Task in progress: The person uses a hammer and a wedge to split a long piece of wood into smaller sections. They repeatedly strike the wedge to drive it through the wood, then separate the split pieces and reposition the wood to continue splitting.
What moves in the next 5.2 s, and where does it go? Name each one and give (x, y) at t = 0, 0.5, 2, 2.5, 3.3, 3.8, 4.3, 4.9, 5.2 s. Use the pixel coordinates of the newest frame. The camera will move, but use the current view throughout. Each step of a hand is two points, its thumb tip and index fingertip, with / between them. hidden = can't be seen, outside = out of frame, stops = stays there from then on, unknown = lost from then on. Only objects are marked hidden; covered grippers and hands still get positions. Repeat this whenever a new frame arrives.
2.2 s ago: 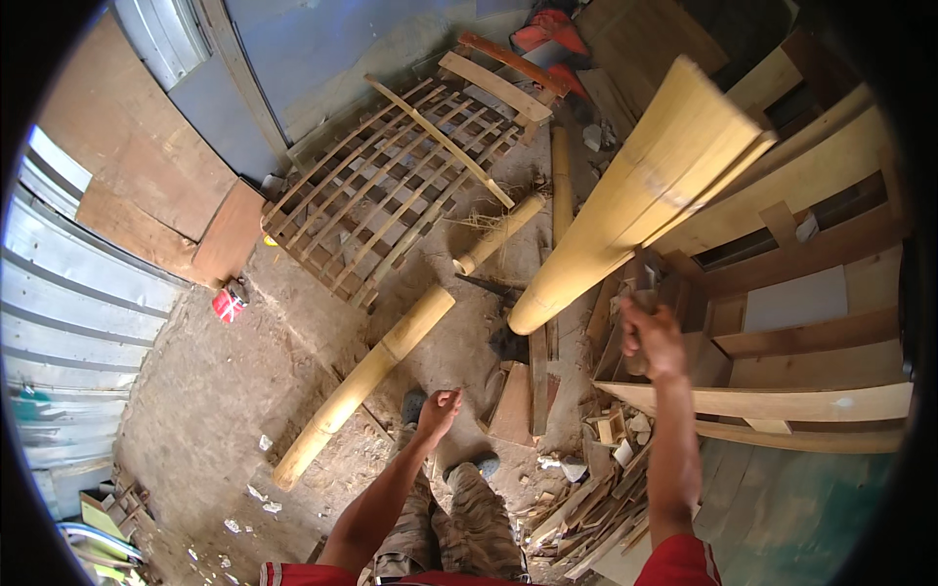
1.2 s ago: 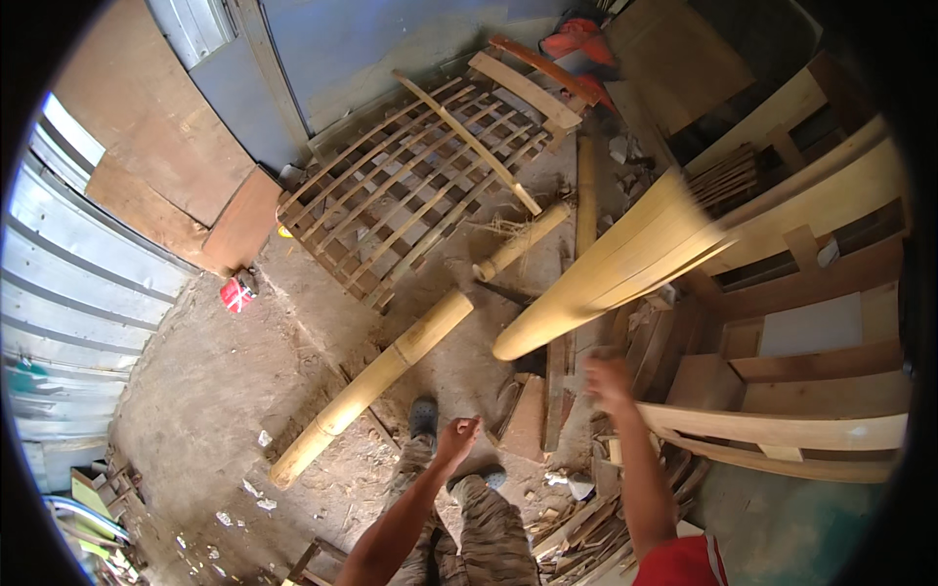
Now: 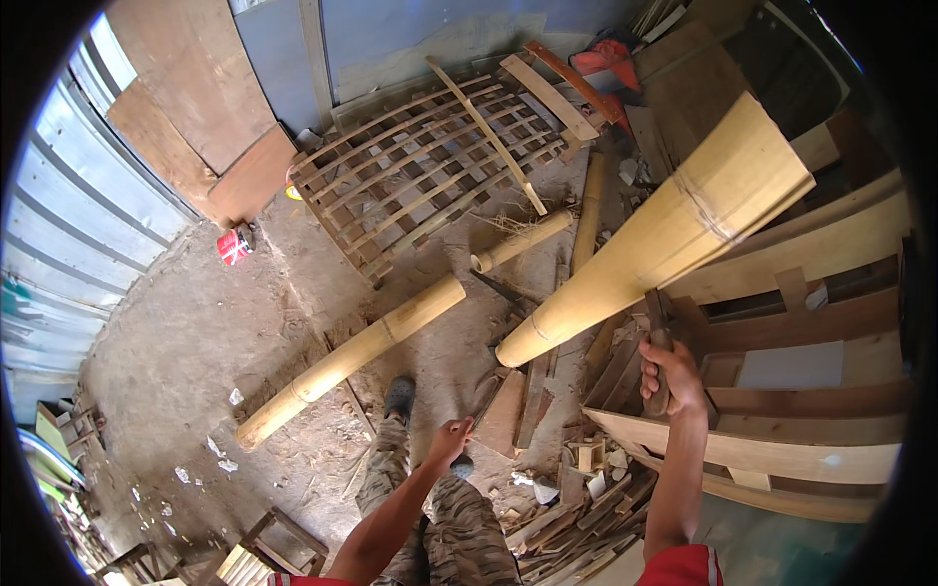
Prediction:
long split yellow bamboo section: (660, 239) (604, 247) (636, 237) (586, 236) (642, 238) (596, 240) (597, 270) (619, 255) (563, 192)
machete with wooden handle: (657, 319) (595, 320) (623, 314) (574, 300) (615, 323) (594, 299) (559, 322) (571, 310) (557, 272)
left hand: (472, 418)/(473, 430) (458, 419)/(459, 429) (453, 420)/(454, 430) (459, 414)/(459, 422) (450, 419)/(455, 427) (422, 421)/(427, 429) (450, 423)/(452, 434) (457, 421)/(460, 432) (447, 423)/(452, 433)
right hand: (640, 344)/(645, 346) (578, 350)/(584, 349) (607, 344)/(610, 344) (555, 328)/(559, 329) (599, 352)/(606, 355) (577, 325)/(583, 331) (532, 337)/(536, 338) (550, 329)/(551, 331) (539, 293)/(544, 295)

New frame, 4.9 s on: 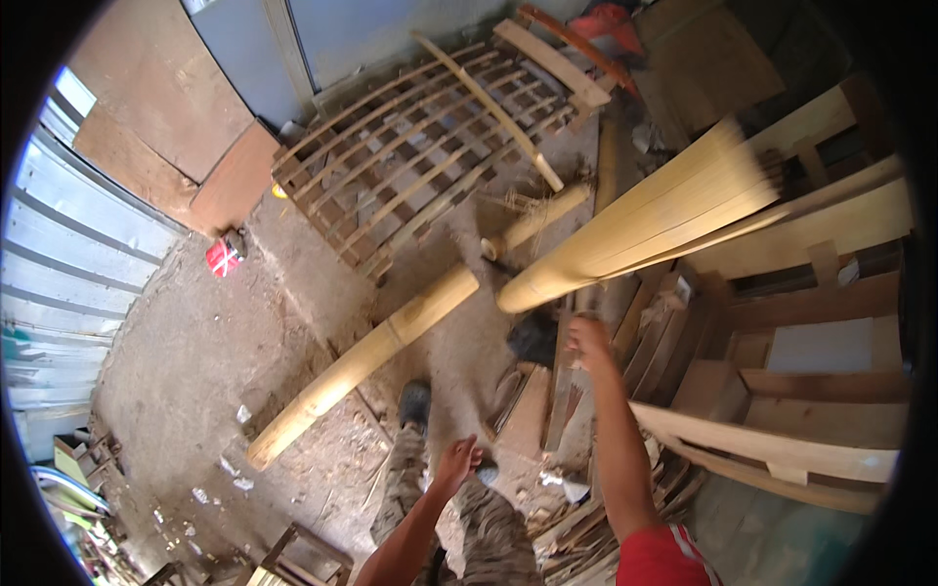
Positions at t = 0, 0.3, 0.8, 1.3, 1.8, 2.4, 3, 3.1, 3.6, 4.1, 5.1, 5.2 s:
long split yellow bamboo section: (642, 227) (567, 157) (627, 228) (668, 167) (563, 196) (487, 167) (539, 161) (544, 169) (556, 171) (571, 171) (559, 181) (565, 186)
machete with wooden handle: (592, 297) (572, 254) (580, 296) (643, 266) (540, 294) (503, 265) (526, 208) (527, 207) (527, 222) (537, 225) (521, 238) (526, 240)
weathered wooden beam: (560, 387) (560, 387) (560, 387) (560, 387) (560, 387) (560, 387) (548, 364) (548, 366) (559, 380) (679, 292) (601, 307) (613, 309)
left hand: (472, 436)/(478, 445) (462, 440)/(469, 448) (465, 443)/(469, 452) (476, 442)/(481, 450) (517, 361)/(503, 358) (503, 284)/(496, 288) (517, 243)/(504, 248) (519, 238)/(504, 242) (514, 252)/(499, 254) (523, 245)/(503, 241) (488, 245)/(481, 241) (491, 241)/(486, 237)
right hand: (569, 322)/(571, 323) (553, 282)/(559, 284) (557, 313)/(555, 316) (620, 300)/(622, 300) (522, 302)/(526, 305) (514, 332)/(508, 314) (520, 426)/(551, 418) (521, 424)/(554, 416) (538, 411)/(541, 412) (637, 350)/(652, 342) (593, 372)/(611, 352) (607, 364)/(617, 352)

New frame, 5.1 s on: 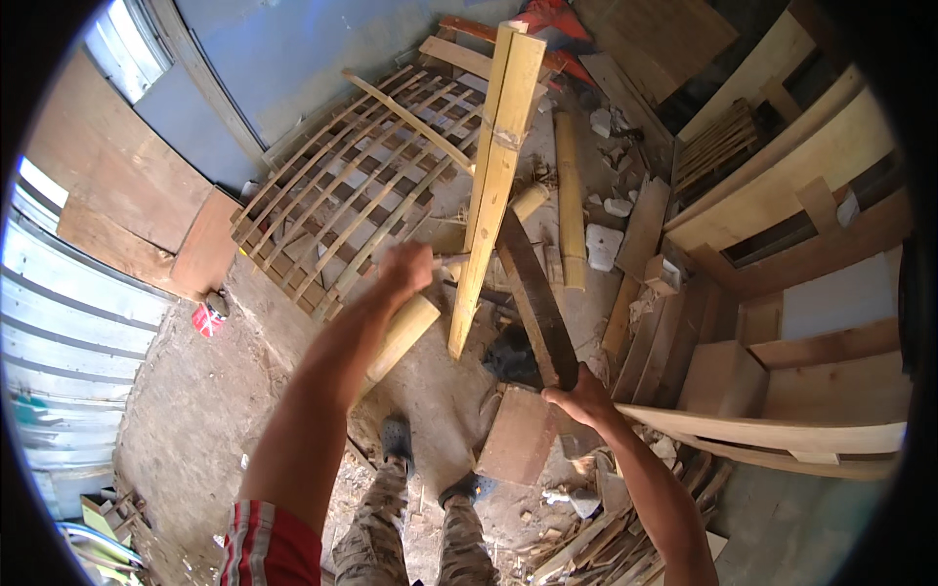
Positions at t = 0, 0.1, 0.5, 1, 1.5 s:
long split yellow bamboo section: (490, 190) (496, 194) (498, 194) (459, 189) (471, 189)
machete with wooden handle: (459, 259) (463, 260) (462, 260) (441, 263) (444, 274)
weathered wooden beam: (542, 322) (557, 322) (668, 219) (646, 260) (544, 337)
left hand: (423, 272)/(417, 270) (424, 268)/(421, 264) (426, 277)/(423, 273) (406, 286)/(403, 283) (406, 291)/(403, 286)
right hand: (547, 396)/(574, 368) (561, 385)/(579, 368) (607, 318)/(636, 289) (618, 335)/(641, 312) (541, 401)/(562, 388)

